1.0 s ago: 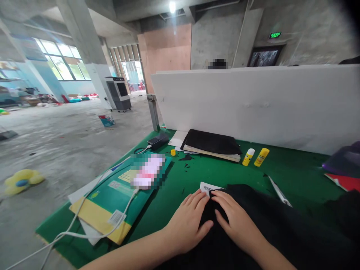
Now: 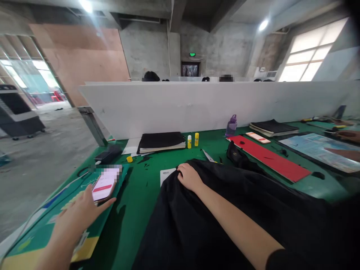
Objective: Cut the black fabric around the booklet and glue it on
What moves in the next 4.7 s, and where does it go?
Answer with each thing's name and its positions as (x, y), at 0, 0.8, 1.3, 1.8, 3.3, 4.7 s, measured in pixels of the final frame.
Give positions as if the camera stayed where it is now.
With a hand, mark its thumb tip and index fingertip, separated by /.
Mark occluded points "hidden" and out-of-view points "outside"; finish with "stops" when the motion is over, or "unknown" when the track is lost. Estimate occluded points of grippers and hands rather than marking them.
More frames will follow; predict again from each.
smartphone: (106, 184) (122, 168) (127, 166) hidden (163, 136) (161, 140)
large black fabric: (194, 221) (193, 216) (192, 211) (193, 209) (193, 201) (189, 193)
white charging cable: (37, 214) (37, 214) (37, 214) hidden (118, 178) (108, 158)
left hand: (111, 195)/(91, 186) (125, 179)/(113, 170) (129, 175)/(117, 165) unknown
right hand: (181, 174)/(177, 172) (181, 173)/(177, 171) (181, 172)/(177, 171) (181, 172)/(177, 171) (181, 172)/(176, 170) (153, 141)/(167, 133)

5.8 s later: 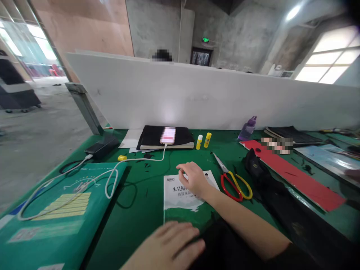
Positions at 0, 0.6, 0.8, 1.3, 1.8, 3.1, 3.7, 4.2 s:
large black fabric: (222, 248) (188, 245) (187, 247) (196, 247) (188, 231) (195, 257) (203, 247) (202, 246)
left hand: (186, 260)/(206, 248) (169, 221)/(185, 210) (171, 224)/(179, 212) (163, 230)/(162, 229) (148, 183)/(142, 171) (192, 246)/(197, 218) (193, 227)/(198, 209) (192, 228)/(198, 209)
right hand: (182, 171)/(177, 169) (213, 250)/(205, 226) (221, 247)/(217, 223) (201, 201)/(203, 181) (198, 186)/(196, 171) (212, 247)/(198, 229) (248, 208)/(246, 211) (234, 205)/(237, 204)

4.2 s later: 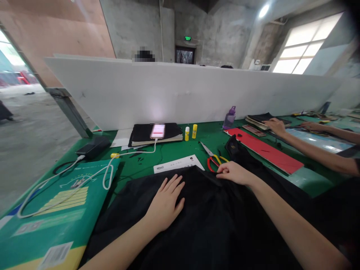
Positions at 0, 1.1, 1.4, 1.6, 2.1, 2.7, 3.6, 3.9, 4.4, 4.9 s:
large black fabric: (197, 221) (198, 227) (203, 220) (206, 214) (202, 219) (188, 211) (198, 206) (198, 207) (204, 207) (199, 205)
green and white booklet: (178, 165) (178, 165) (178, 165) (178, 165) (178, 165) (178, 165) (178, 165) (178, 165) (179, 169) (188, 143)
left hand: (182, 198)/(186, 184) (181, 199)/(185, 186) (186, 205)/(194, 196) (187, 208)/(197, 193) (186, 209)/(191, 192) (171, 184)/(168, 170) (182, 198)/(182, 200) (181, 197)/(183, 196) (186, 204)/(188, 206) (173, 191)/(176, 192)
right hand: (216, 177)/(219, 177) (230, 178)/(234, 182) (240, 155)/(239, 155) (235, 151)/(251, 137) (219, 162)/(219, 150) (193, 166)/(192, 159) (188, 158)/(182, 156) (179, 161)/(181, 159) (181, 162)/(186, 163) (217, 133)/(214, 137)

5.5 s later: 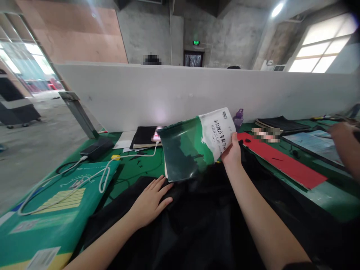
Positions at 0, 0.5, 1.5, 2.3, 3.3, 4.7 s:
large black fabric: (191, 221) (138, 240) (138, 240) (138, 240) (128, 241) hidden
green and white booklet: (197, 145) (215, 201) (191, 224) (192, 223) (200, 226) (197, 219)
left hand: (170, 199)/(173, 184) (166, 183)/(169, 171) (166, 181)/(172, 172) (162, 183)/(164, 172) outside (165, 181)/(164, 174)
right hand: (235, 133)/(225, 129) (216, 138)/(207, 144) (197, 164)/(192, 162) (208, 167)/(211, 167) (203, 160)/(206, 158) unknown

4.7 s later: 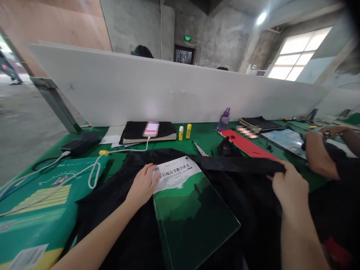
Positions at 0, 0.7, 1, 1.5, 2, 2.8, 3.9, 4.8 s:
large black fabric: hidden (135, 221) (146, 221) stops
green and white booklet: (188, 206) (190, 201) (190, 199) (191, 200) (193, 197) (190, 201) (192, 199) (196, 200)
left hand: (158, 174)/(157, 168) (158, 173)/(156, 167) (152, 170)/(151, 164) (154, 173)/(151, 172) (157, 175)/(153, 165) (153, 176)/(155, 168) (156, 176)/(156, 167) (159, 177)/(154, 166)

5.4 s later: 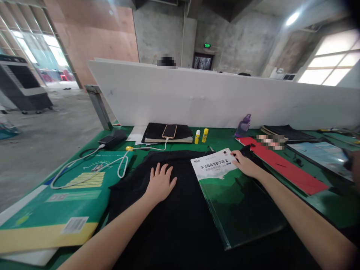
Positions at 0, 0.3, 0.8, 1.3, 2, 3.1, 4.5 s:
large black fabric: (177, 214) (177, 214) (177, 214) (177, 214) (177, 214) (187, 213) (183, 214)
green and white booklet: (233, 194) (233, 194) (233, 199) (238, 189) (245, 200) (237, 193) (233, 192)
left hand: (175, 177)/(173, 167) (174, 177)/(173, 167) (174, 177)/(173, 167) (175, 177)/(173, 167) (173, 178)/(170, 167) (174, 175)/(170, 165) (173, 173)/(166, 163)
right hand: (233, 161)/(232, 154) (232, 163)/(237, 157) (239, 165)/(239, 163) (246, 161)/(246, 160) (246, 167)/(242, 165) (235, 160)/(231, 155) (239, 163)/(234, 160)

